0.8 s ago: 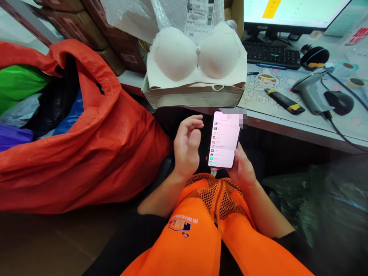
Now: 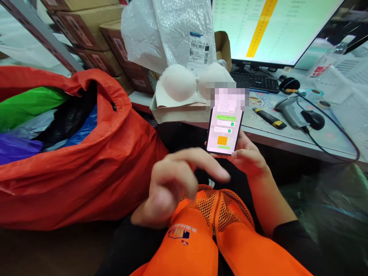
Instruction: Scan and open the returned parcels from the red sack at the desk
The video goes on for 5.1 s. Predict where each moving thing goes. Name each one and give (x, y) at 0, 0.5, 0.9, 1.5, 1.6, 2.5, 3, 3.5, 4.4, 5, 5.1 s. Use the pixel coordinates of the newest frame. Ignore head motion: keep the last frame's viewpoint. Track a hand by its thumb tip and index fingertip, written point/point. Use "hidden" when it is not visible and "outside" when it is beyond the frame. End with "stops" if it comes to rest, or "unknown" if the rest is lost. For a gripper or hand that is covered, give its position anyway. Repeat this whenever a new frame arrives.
black smartphone: (225, 125) (221, 115) (215, 100) (215, 71) (215, 72) (216, 64) (221, 70) (222, 66) (224, 66) (225, 64) (226, 67)
left hand: (168, 161)/(185, 170) (200, 110)/(206, 111) (195, 95)/(202, 97) (186, 69)/(198, 67) (187, 70)/(198, 67) (208, 87)/(201, 74) (222, 85)/(199, 75) (219, 82)/(197, 79) (223, 77)/(200, 68) (224, 77)/(204, 65) (225, 81)/(205, 67)
right hand: (230, 154)/(225, 122) (218, 136)/(221, 108) (213, 118)/(223, 93) (208, 110)/(239, 54) (208, 111)/(238, 53) (249, 72)/(231, 25) (254, 69)/(248, 31) (254, 66)/(248, 31) (255, 68)/(248, 31) (262, 63)/(251, 33) (267, 59)/(252, 39)

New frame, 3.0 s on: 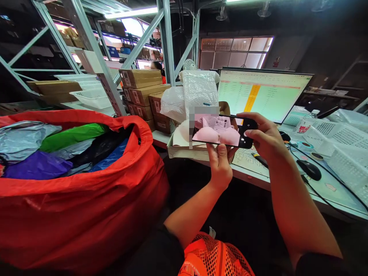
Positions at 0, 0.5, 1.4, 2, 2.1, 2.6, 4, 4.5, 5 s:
black smartphone: (223, 131) (224, 128) (225, 129) (225, 128) (226, 130) (244, 146) (240, 193) (239, 196) (238, 195)
left hand: (223, 140)/(209, 131) (222, 137)/(207, 132) (224, 137)/(210, 127) (224, 137)/(212, 126) (225, 139)/(213, 127) (237, 146)/(236, 139) (234, 200)/(233, 182) (234, 211)/(230, 183) (232, 209)/(229, 183)
right hand: (243, 134)/(237, 116) (244, 132)/(238, 115) (244, 132)/(238, 114) (248, 131)/(240, 116) (250, 129)/(241, 118) (263, 149)/(254, 142) (241, 215)/(246, 190) (237, 212)/(243, 193) (237, 218)/(242, 193)

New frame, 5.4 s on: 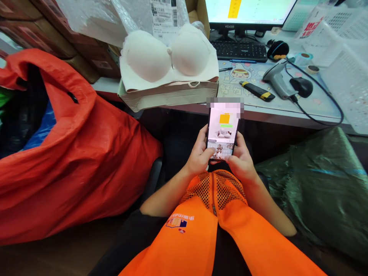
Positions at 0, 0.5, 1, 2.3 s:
black smartphone: (223, 133) (225, 133) (224, 133) (230, 126)
left hand: (218, 148)/(212, 124) (216, 151)/(213, 124) (215, 146)/(213, 125) (222, 129)/(222, 117)
right hand: (222, 156)/(227, 131) (224, 148)/(229, 132) (222, 153)/(227, 134) (238, 129)/(231, 122)

